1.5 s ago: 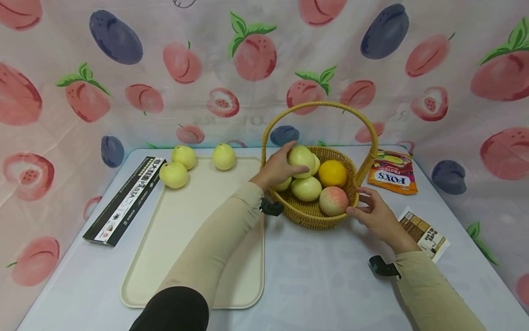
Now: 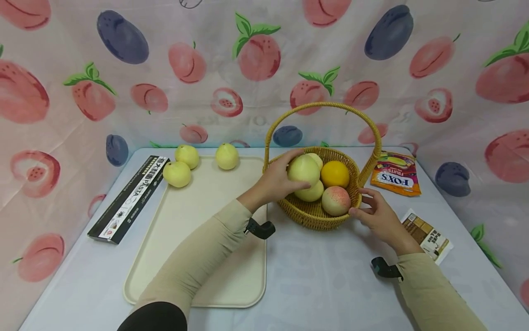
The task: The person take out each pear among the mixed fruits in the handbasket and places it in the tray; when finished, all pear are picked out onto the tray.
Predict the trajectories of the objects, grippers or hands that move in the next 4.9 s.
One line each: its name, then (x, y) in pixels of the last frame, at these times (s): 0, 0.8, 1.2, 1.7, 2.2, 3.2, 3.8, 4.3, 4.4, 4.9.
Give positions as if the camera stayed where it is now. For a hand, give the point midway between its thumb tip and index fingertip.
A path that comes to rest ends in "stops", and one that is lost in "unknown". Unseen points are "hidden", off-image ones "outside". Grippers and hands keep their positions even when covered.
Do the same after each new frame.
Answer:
pale yellow-green pear: (303, 171) (275, 183) (251, 181) (231, 178) (224, 176) (223, 179) (221, 177) stops
left hand: (308, 167) (277, 179) (253, 177) (233, 173) (225, 170) (224, 172) (222, 171) (223, 168) (223, 167) (226, 162)

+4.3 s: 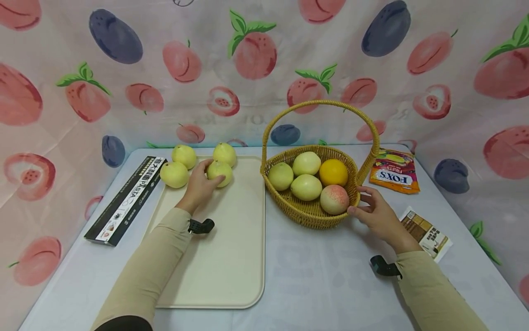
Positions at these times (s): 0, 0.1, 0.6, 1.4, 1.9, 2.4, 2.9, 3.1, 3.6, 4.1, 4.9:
left hand: (220, 167) (220, 167) (223, 162) (284, 180) (296, 175) (298, 168) (298, 168) (298, 170) stops

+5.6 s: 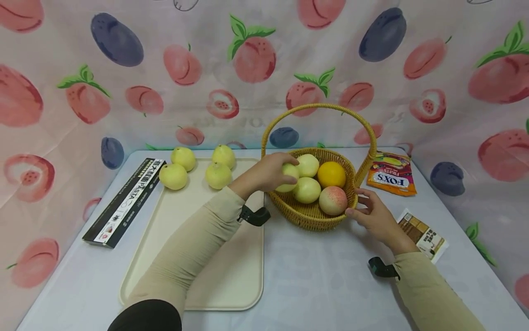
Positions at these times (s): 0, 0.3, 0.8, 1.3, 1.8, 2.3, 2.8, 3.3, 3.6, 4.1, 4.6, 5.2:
pale yellow-green pear: (286, 177) (278, 183) (276, 182) (254, 188) (223, 194) (200, 196) (178, 201) (169, 201) (167, 200) stops
left hand: (299, 172) (292, 177) (288, 178) (265, 185) (235, 190) (210, 189) (188, 192) (179, 193) (177, 191) (175, 188) (176, 185) (188, 175)

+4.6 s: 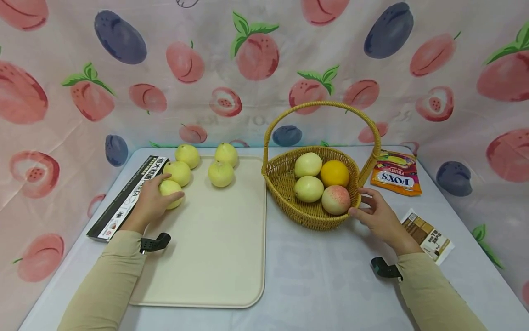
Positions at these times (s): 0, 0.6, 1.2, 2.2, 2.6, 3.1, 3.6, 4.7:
left hand: (178, 183) (190, 173) (236, 181) (303, 176) (312, 176) (320, 184) (318, 189) (318, 178)

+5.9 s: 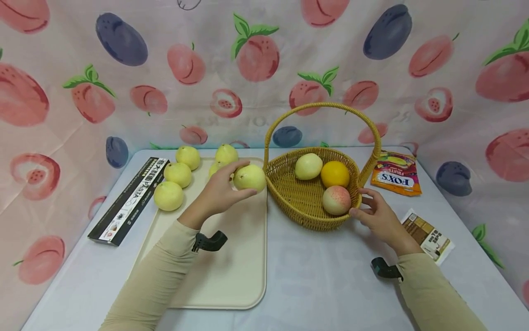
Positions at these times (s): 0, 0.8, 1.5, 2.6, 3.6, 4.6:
pale yellow-green pear: (250, 179) (219, 191) (217, 196) stops
left hand: (255, 176) (224, 186) (220, 189) (220, 183) (292, 178) (315, 166)

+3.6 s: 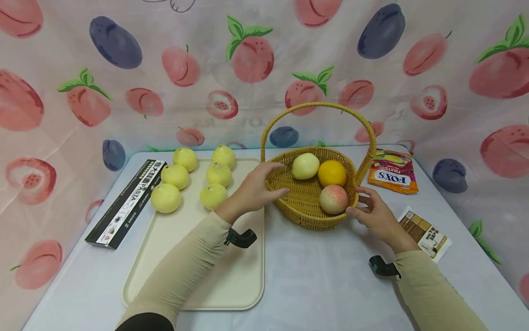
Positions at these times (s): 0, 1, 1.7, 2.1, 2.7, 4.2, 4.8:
pale yellow-green pear: (305, 165) (306, 165) (306, 168) (306, 170) (309, 182) (303, 175) (280, 183)
left hand: (288, 178) (312, 166) (310, 168) (310, 170) (314, 181) (309, 168) (285, 177)

